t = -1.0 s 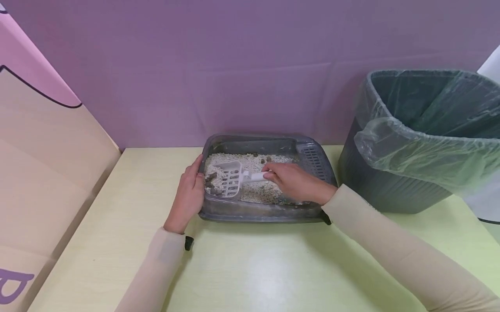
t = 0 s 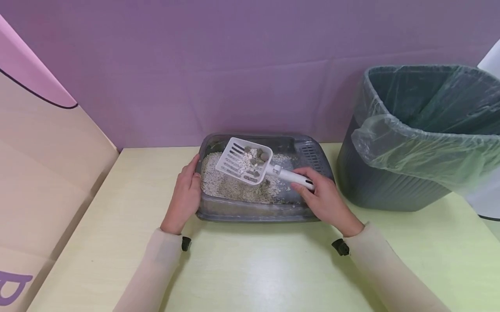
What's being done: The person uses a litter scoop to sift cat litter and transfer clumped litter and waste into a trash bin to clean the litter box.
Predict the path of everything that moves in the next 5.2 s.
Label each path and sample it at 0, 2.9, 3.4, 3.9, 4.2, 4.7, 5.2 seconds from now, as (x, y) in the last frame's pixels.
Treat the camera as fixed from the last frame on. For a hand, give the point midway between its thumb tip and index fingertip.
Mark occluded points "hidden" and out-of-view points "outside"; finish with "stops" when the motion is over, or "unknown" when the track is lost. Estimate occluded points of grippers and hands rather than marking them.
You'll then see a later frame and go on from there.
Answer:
white slotted litter scoop: (256, 166) hidden (289, 184) (288, 186) (278, 182) (255, 181) (252, 183)

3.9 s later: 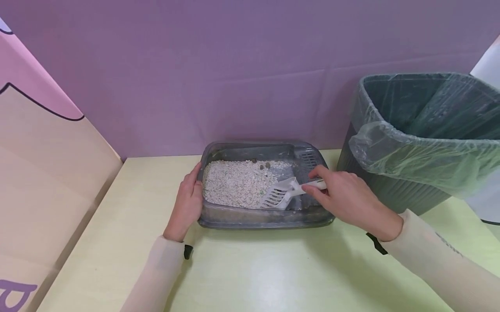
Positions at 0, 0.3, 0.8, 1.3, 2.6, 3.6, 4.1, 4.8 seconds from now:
white slotted litter scoop: (287, 192) (278, 188) (255, 187) (253, 190) (248, 167) (249, 169) (250, 170) (253, 163)
right hand: (314, 185) (308, 184) (287, 193) (287, 193) (291, 187) (292, 187) (292, 184) (294, 184)

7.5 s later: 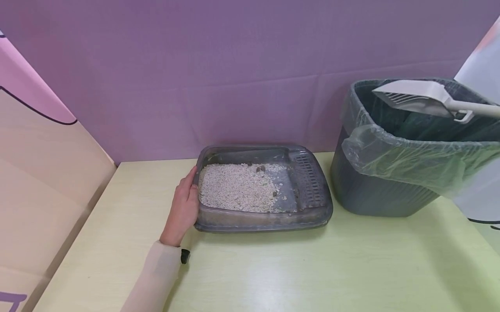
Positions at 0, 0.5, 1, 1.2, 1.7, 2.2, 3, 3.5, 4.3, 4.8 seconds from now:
white slotted litter scoop: hidden hidden hidden (292, 177) (281, 176) (274, 173) (249, 173) (239, 174) (246, 169) (250, 171)

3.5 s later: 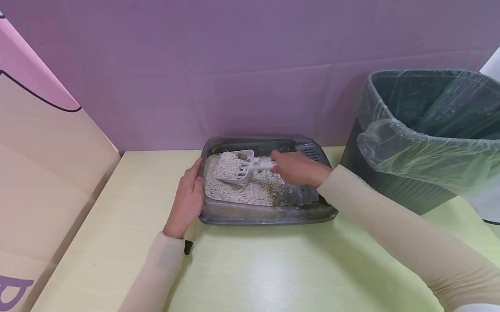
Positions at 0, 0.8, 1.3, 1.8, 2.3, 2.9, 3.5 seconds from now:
white slotted litter scoop: (245, 167) (252, 162) (256, 165) (260, 162) (258, 163) (259, 168) (263, 160)
right hand: (280, 169) (296, 180) (297, 177) (300, 174) (298, 176) (296, 177) (305, 173)

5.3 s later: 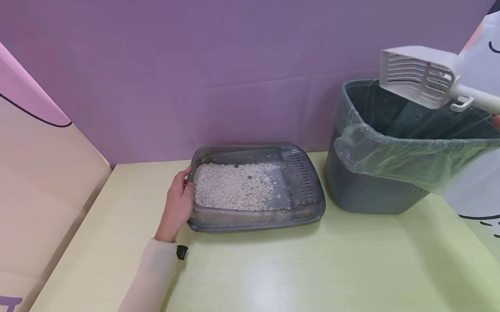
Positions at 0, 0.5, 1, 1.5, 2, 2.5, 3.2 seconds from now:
white slotted litter scoop: hidden (295, 158) (280, 186) (274, 179) (274, 187) (264, 185) (275, 187)

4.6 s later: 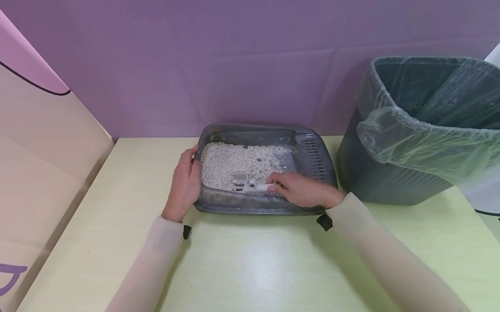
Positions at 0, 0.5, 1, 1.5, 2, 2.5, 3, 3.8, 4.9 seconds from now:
white slotted litter scoop: (247, 184) (245, 165) (250, 153) (251, 152) (255, 152) (255, 148) stops
right hand: (277, 189) (287, 174) (290, 169) (292, 168) (294, 165) (296, 163) stops

